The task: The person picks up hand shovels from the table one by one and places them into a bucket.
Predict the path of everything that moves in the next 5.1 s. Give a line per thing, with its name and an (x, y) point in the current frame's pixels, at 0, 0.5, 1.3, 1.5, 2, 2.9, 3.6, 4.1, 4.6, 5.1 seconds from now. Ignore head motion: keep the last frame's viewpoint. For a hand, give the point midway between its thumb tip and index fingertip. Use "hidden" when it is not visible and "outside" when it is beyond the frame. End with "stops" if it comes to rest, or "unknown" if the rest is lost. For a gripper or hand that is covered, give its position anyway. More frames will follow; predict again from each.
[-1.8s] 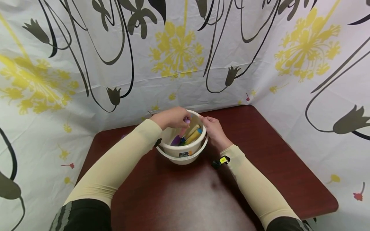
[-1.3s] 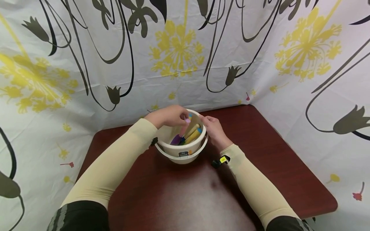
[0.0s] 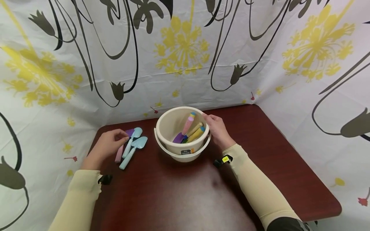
light blue shovel: (132, 151) (132, 151) (133, 151) (133, 151) (133, 151) (131, 146) (130, 141) (130, 139) (129, 137) (127, 136)
left hand: (132, 138) (129, 157) (128, 163) (127, 164) (128, 165) (123, 153) (121, 144) (123, 138) (122, 135) (120, 131)

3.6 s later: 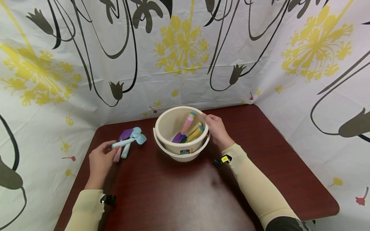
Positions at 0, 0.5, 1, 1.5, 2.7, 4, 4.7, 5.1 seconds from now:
light blue shovel: (129, 141) (129, 139) (128, 137) (126, 136) (122, 122) (146, 106) (163, 114) (168, 117)
left hand: (120, 144) (122, 138) (121, 134) (119, 131) (114, 114) (140, 96) (163, 106) (171, 110)

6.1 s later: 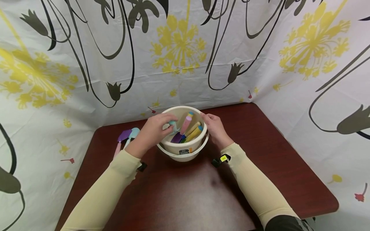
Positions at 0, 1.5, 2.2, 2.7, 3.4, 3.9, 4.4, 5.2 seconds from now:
light blue shovel: (174, 127) (176, 134) (176, 135) (174, 136) stops
left hand: (179, 124) (184, 135) (184, 137) (184, 138) (173, 127) (137, 126) (121, 140) (118, 155)

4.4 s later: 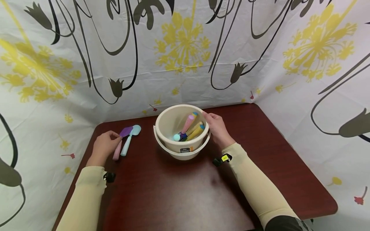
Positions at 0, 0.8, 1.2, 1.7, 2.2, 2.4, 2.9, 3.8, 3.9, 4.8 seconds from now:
purple shovel with pink handle: (120, 142) (120, 142) (120, 141) (119, 140) (118, 138) (117, 137) (115, 134) (115, 129) (115, 129) (120, 115)
left hand: (123, 137) (120, 152) (120, 152) (119, 150) (116, 145) (113, 143) (110, 138) (107, 132) (107, 131) (110, 117)

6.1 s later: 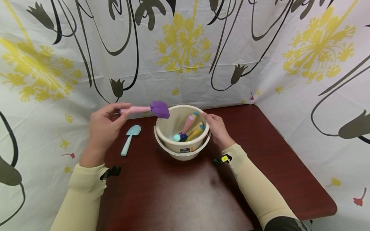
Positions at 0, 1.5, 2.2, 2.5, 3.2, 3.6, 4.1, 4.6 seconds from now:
purple shovel with pink handle: (145, 109) (166, 118) (171, 123) (172, 123) (174, 123) (176, 125) (180, 127) (182, 128)
left hand: (134, 109) (166, 113) (175, 112) (176, 112) (180, 111) (183, 113) (190, 116) (192, 117)

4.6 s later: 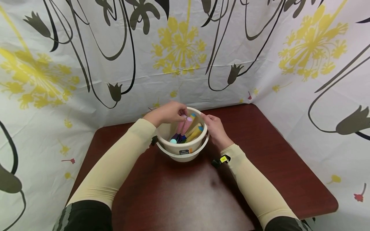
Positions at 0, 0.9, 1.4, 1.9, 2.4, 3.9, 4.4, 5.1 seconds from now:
light blue shovel: hidden (129, 139) (129, 139) (129, 139) (129, 139) (125, 140) (120, 138) (114, 136)
left hand: (190, 118) (171, 106) (145, 118) (130, 138) (127, 147) (127, 152) (122, 147) (115, 140)

